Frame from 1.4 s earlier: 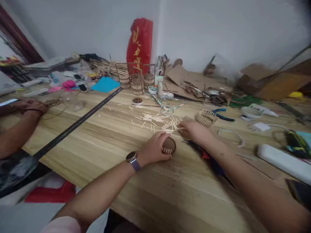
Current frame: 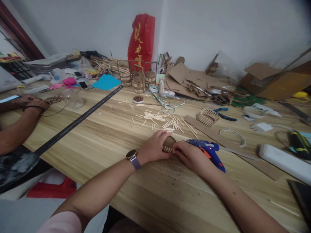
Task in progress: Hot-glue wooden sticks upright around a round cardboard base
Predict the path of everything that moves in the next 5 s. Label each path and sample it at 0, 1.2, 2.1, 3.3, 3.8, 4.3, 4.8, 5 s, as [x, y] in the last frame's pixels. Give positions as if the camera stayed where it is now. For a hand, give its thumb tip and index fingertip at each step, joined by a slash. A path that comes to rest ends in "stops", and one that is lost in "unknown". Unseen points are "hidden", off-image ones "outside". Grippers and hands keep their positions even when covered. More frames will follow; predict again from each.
blue hot glue gun: [209, 149] [209, 149] [212, 146] [203, 163] [200, 164] stops
right hand: [175, 151]/[172, 153] [179, 149]/[175, 145] [210, 157]/[212, 155] [192, 165]/[188, 165] [190, 166]/[187, 165] stops

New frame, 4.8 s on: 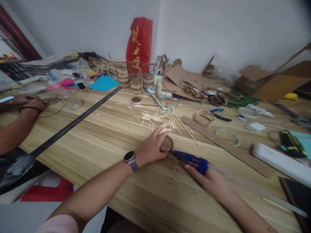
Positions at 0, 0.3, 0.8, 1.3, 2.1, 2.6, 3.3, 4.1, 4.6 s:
blue hot glue gun: [194, 162] [195, 163] [204, 156] [205, 156] stops
short wooden stick: hidden hidden hidden hidden [176, 129] [176, 134] [171, 152] stops
right hand: [186, 164]/[183, 163] [186, 164]/[183, 163] [192, 155]/[191, 160] unknown

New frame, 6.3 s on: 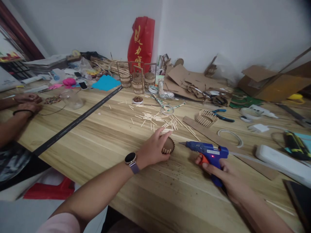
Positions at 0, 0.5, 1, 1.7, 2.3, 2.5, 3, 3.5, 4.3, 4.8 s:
blue hot glue gun: [212, 153] [201, 162] [197, 163] [197, 163] [214, 154] stops
short wooden stick: hidden hidden hidden hidden hidden hidden hidden [166, 131] [175, 146] [172, 151]
right hand: [201, 162]/[199, 160] [190, 165]/[192, 172] [189, 166]/[186, 166] [189, 166]/[186, 166] [203, 152]/[200, 160] [213, 151]/[214, 163] [190, 140]/[188, 142] [170, 132]/[169, 134] [177, 146]/[176, 147] [173, 151]/[174, 154]

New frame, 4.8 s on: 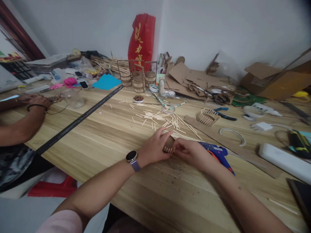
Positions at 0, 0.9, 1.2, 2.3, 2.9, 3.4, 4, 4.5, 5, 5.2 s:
blue hot glue gun: [217, 153] [217, 153] [217, 153] [222, 144] [211, 160] [202, 162] [199, 162] [200, 162] [208, 156] [219, 153]
right hand: [175, 150]/[176, 153] [176, 150]/[175, 153] [183, 151]/[181, 148] [221, 158]/[222, 153] [198, 162]/[196, 162] [191, 165]/[187, 162] [190, 164]/[187, 161] [190, 164]/[187, 162] [196, 155]/[194, 158] [209, 150]/[207, 159]

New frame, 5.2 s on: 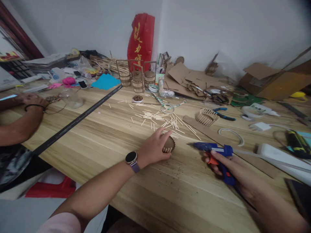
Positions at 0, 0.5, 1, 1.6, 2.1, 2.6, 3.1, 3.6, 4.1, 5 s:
blue hot glue gun: [218, 153] [222, 154] [223, 155] [223, 155] [223, 155] [223, 155] [223, 155] [223, 155] [222, 155] [210, 159]
short wooden stick: hidden hidden hidden [179, 138] [173, 149] [173, 150] hidden hidden hidden hidden
right hand: [209, 151]/[206, 159] [221, 152]/[236, 170] [179, 137]/[175, 137] [181, 142]/[177, 142] [175, 150]/[174, 152] [175, 151]/[174, 153] [175, 151]/[173, 154] [213, 148]/[216, 155] [223, 163]/[228, 165] [196, 162]/[194, 161]

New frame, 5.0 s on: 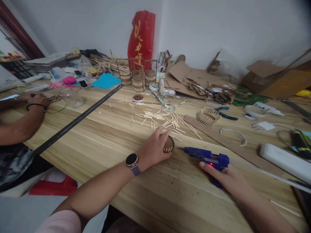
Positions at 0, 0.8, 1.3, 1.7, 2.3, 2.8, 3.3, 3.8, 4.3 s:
blue hot glue gun: [212, 159] [200, 161] [200, 161] [199, 161] [199, 161] [212, 151] [214, 146] stops
right hand: [197, 162]/[195, 161] [191, 163]/[186, 161] [190, 162]/[187, 161] [190, 162]/[189, 161] [190, 162]/[187, 162] [200, 150]/[198, 155] [220, 150]/[218, 152] [182, 139]/[177, 135] [188, 145]/[186, 144]

